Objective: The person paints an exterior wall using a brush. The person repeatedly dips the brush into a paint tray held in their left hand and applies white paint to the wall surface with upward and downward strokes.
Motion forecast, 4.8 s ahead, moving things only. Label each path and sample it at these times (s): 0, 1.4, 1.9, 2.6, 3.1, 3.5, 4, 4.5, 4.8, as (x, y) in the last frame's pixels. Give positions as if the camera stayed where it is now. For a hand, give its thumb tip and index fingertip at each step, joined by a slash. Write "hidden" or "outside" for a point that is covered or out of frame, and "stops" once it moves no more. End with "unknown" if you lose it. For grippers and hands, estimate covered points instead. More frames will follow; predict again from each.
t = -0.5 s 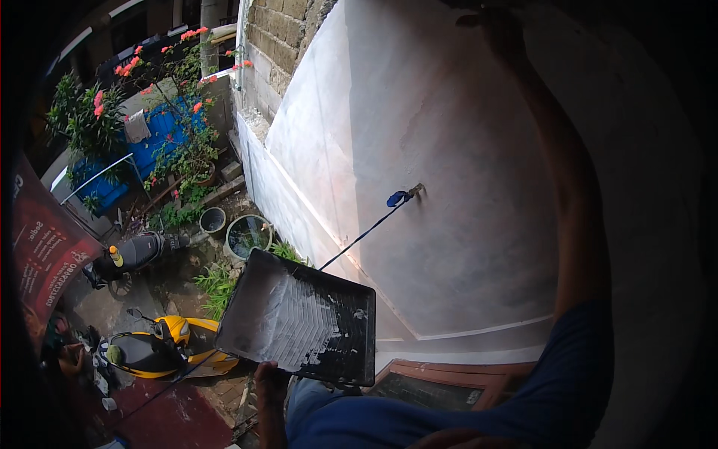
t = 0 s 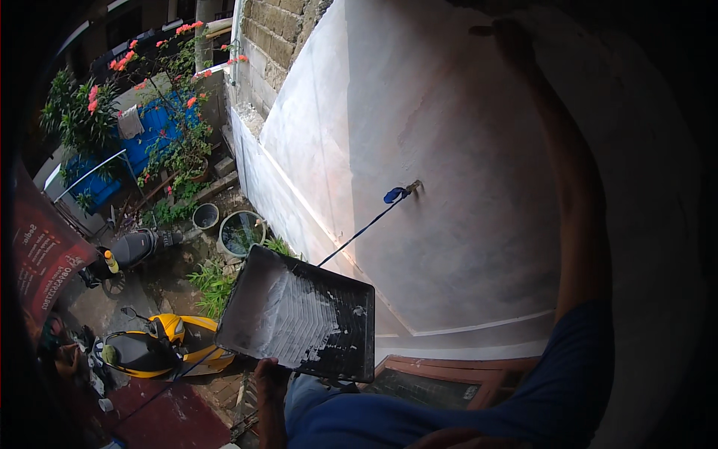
wooden-handled paintbrush: (497, 27) (491, 12) (484, 47) (530, 26) (539, 22) (517, 22) (523, 4) (570, 33) (584, 36)
left hand: (266, 361)/(273, 348) (263, 366)/(271, 363) (259, 359)/(269, 358) (262, 356)/(274, 341) (262, 353)/(273, 349) (263, 354)/(274, 340) (262, 351)/(271, 351) (258, 351)/(272, 338) (259, 352)/(273, 337)
right hand: (486, 30)/(487, 29) (474, 20)/(476, 13) (482, 52)/(478, 44) (524, 36)/(515, 30) (533, 24)/(526, 18) (516, 18)/(511, 15) (516, 6)/outside (568, 36)/(563, 24) (583, 45)/(574, 30)

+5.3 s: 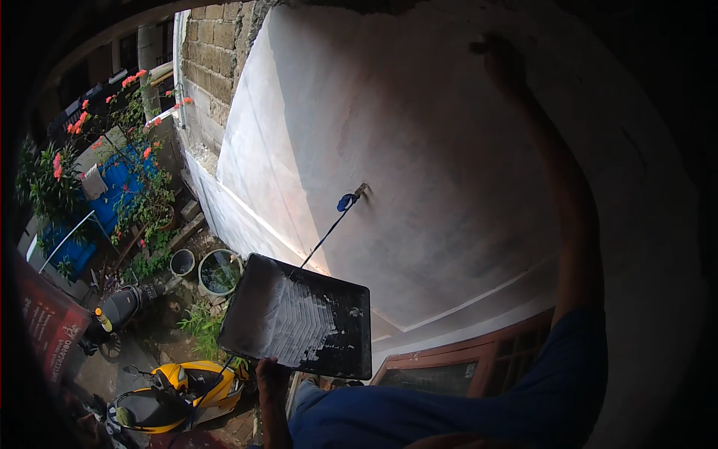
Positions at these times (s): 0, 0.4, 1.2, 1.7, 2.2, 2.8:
wooden-handled paintbrush: (488, 44) (425, 130) (387, 237) (282, 280) (265, 299) (320, 282)
left hand: (266, 359)/(275, 346) (268, 358)/(275, 352) (266, 354)/(275, 351) (273, 352)/(278, 351) (276, 347)/(280, 346) (282, 344)/(283, 347)
right hand: (489, 48)/(481, 42) (428, 132)/(424, 126) (378, 240)/(380, 229) (282, 290)/(280, 282) (266, 307)/(260, 301) (317, 286)/(317, 280)

